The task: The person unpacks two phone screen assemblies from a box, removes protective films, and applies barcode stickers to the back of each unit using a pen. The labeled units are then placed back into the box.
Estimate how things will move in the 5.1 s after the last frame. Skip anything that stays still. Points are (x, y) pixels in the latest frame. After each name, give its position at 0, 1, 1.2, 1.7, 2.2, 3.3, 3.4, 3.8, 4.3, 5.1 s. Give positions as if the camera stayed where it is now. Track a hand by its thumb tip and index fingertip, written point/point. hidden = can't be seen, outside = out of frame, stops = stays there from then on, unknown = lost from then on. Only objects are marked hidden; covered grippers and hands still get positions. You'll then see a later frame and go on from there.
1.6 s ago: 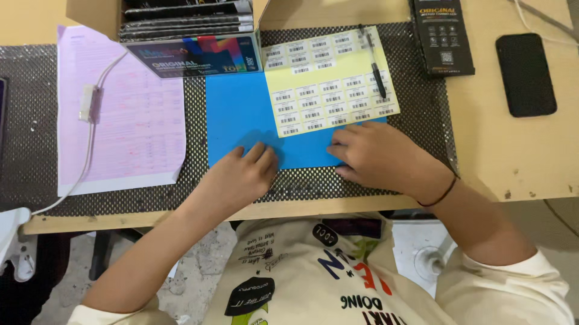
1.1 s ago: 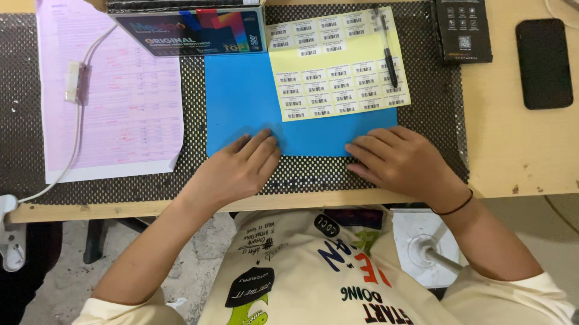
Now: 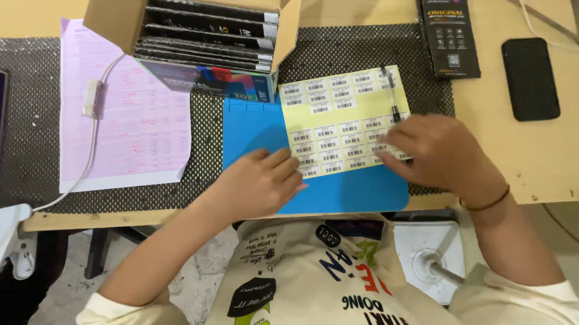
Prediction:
open cardboard box of screens: (206, 47) (214, 23) (211, 32) stops
black Meetoo pouch: (450, 34) (456, 20) (451, 22) outside (331, 124) (316, 84) (316, 87) (323, 96) (296, 117) (296, 117)
phone screen assembly with orange cable: hidden hidden hidden hidden hidden (366, 56) (391, 45) (429, 57) (363, 72) (359, 75)
clear printed protective film: hidden hidden hidden hidden hidden (366, 56) (391, 45) (429, 57) (363, 72) (363, 74)
left hand: (301, 183)/(292, 178) (309, 66)/(287, 55) (310, 110)/(293, 110) (306, 102)/(294, 106) (347, 166)/(306, 62) (315, 123)/(321, 59) (319, 127)/(315, 67) (333, 143)/(330, 92) (330, 114)/(334, 118) (334, 127)/(333, 103)
right hand: (376, 157)/(387, 145) (457, 17)/(485, 16) (443, 27)/(472, 42) outside (322, 130)/(336, 132) (410, 40)/(398, 58) (454, 16)/(434, 39) (513, 7)/(484, 21) (430, 40)/(407, 75) (410, 56)/(408, 63)

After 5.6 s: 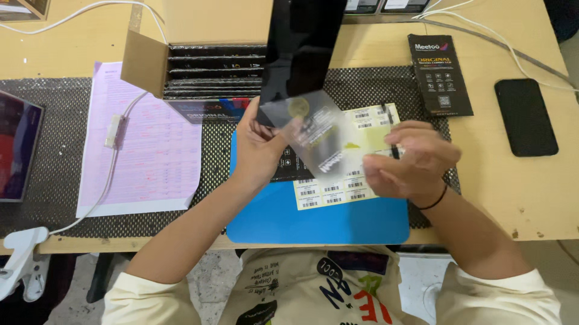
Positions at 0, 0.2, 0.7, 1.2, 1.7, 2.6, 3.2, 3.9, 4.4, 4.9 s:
phone screen assembly with orange cable: (300, 54) (292, 52) (297, 52) (321, 61) (315, 55) (335, 84) (345, 143) (339, 149) (339, 126) (337, 108)
clear printed protective film: (315, 134) (339, 129) (344, 135) (340, 144) (335, 140) (361, 108) (349, 128) (341, 134) (345, 121) (350, 108)
left hand: (302, 122)/(289, 97) (298, 120)/(279, 84) (297, 128)/(278, 89) (305, 139)/(291, 100) (303, 150)/(284, 102) (312, 140)/(315, 119) (304, 136)/(300, 156) (290, 123)/(309, 131) (293, 123)/(284, 145) (295, 115)/(307, 122)
right hand: (367, 164)/(367, 161) (415, 138)/(410, 129) (425, 134)/(424, 124) (412, 139)/(417, 131) (404, 140)/(407, 134) (435, 94)/(432, 103) (411, 96)/(409, 110) (398, 117)/(398, 124) (404, 104)/(400, 110) (412, 99)/(412, 109)

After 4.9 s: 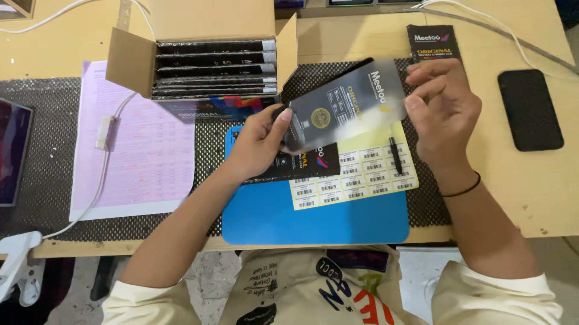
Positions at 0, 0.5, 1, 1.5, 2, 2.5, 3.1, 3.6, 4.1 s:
phone screen assembly with orange cable: (333, 105) (325, 59) (325, 64) (336, 80) (319, 60) (324, 71) (325, 79) (328, 81) (330, 89)
clear printed protective film: (346, 105) (340, 112) (348, 131) (333, 152) (322, 147) (345, 107) (325, 79) (328, 81) (330, 89)
left hand: (289, 113)/(302, 120) (294, 128)/(290, 89) (289, 135)/(278, 83) (285, 142)/(282, 100) (289, 134)/(280, 90) (298, 130)/(293, 89) (299, 132)/(292, 91) (306, 133)/(302, 96) (305, 138)/(304, 99)
right hand: (411, 94)/(411, 105) (416, 106)/(415, 96) (428, 109)/(428, 103) (412, 144)/(413, 135) (396, 158)/(398, 149) (429, 95)/(424, 105) (422, 79)/(417, 90) (332, 146)/(312, 128) (378, 99)/(386, 52)

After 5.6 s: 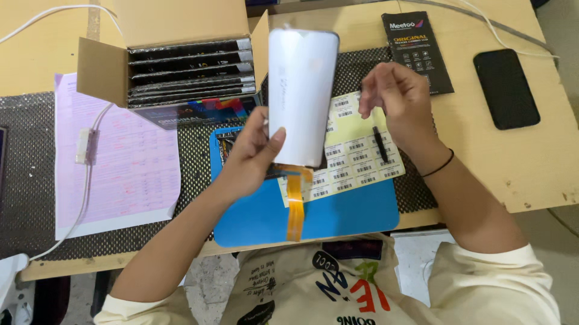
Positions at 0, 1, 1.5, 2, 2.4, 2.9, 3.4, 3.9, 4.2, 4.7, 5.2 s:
black and clear pen: (377, 134) (377, 134) (377, 134) (377, 134) (377, 134) (377, 134) (377, 134) (377, 134) (377, 134) (363, 105) (370, 136)
phone screen assembly with orange cable: (300, 97) (268, 77) (278, 82) (278, 81) (296, 93) (319, 118) (325, 113) (292, 143) (274, 131) (266, 120) (283, 133)
small white barcode sticker: hidden hidden hidden hidden (346, 114) (328, 127) (327, 117) (299, 142) (280, 128) (273, 118) (289, 129)
left hand: (284, 130)/(292, 120) (252, 115)/(260, 99) (257, 121)/(265, 108) (258, 120)/(266, 107) (275, 129)/(283, 118) (295, 147)/(305, 135) (297, 151)/(305, 135) (288, 132)/(291, 129) (256, 120)/(262, 109) (257, 115)/(259, 102) (266, 120)/(277, 111)
right hand: (380, 65)/(363, 89) (323, 129)/(318, 126) (327, 128)/(325, 127) (337, 129)/(334, 130) (345, 112)/(345, 100) (330, 122)/(330, 94) (334, 116)/(372, 88) (315, 142)/(309, 132) (338, 105)/(367, 126) (359, 123)/(369, 122) (351, 129)/(337, 136)

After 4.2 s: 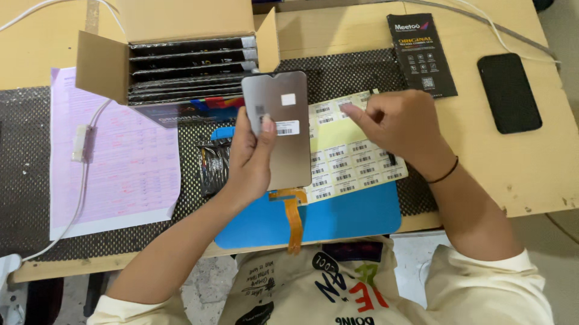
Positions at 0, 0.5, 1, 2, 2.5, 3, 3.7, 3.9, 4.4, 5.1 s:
black and clear pen: (390, 155) (369, 108) (397, 137) (392, 157) (390, 156) (391, 157) (389, 158) (390, 159) (393, 165) (370, 89)
phone screen assembly with orange cable: (280, 131) (272, 120) (289, 133) (307, 141) (306, 141) (307, 142) (306, 141) (306, 142) (308, 142) (292, 130)
small white barcode sticker: (286, 128) (280, 118) (296, 129) (314, 141) (313, 140) (313, 141) (312, 141) (313, 141) (315, 143) (297, 127)
left hand: (262, 120)/(268, 108) (264, 114)/(265, 102) (272, 120)/(283, 111) (318, 159)/(308, 146) (316, 159)/(305, 145) (317, 158)/(306, 147) (315, 158)/(305, 148) (316, 157)/(305, 144) (316, 157)/(305, 144) (292, 136)/(286, 107)
right hand: (344, 106)/(373, 127) (364, 124)/(374, 123) (359, 131)/(344, 137) (333, 131)/(351, 144) (331, 128)/(351, 145) (334, 128)/(350, 146) (334, 127)/(351, 147) (337, 127)/(354, 147) (340, 129)/(359, 155) (367, 100)/(381, 69)

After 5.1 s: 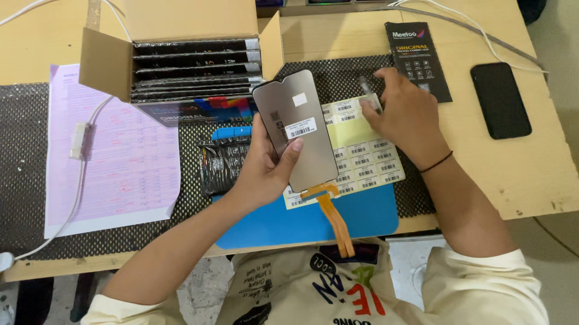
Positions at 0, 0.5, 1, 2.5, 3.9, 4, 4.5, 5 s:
black and clear pen: (370, 94) (389, 102) stops
black Meetoo pouch: (240, 165) (240, 165) (270, 160) (272, 137) (284, 135) (285, 138) (196, 103) (193, 99)
phone screen assembly with orange cable: (296, 131) (322, 147) (371, 90) (356, 74) hidden hidden hidden hidden
small white barcode sticker: (300, 128) (325, 144) (381, 85) (368, 72) hidden hidden hidden hidden
left hand: (295, 137)/(290, 108) (315, 155)/(308, 119) (303, 176)/(288, 115) (314, 153)/(282, 93) (298, 136)/(275, 81) (286, 130)/(281, 102) (162, 122)/(151, 99) (175, 98)/(170, 95)
right hand: (366, 105)/(380, 75) (348, 121)/(349, 74) (411, 72)/(415, 45) (400, 73)/(421, 47) (327, 140)/(325, 123) (329, 139)/(329, 116) (340, 121)/(339, 97) (329, 132)/(321, 126)

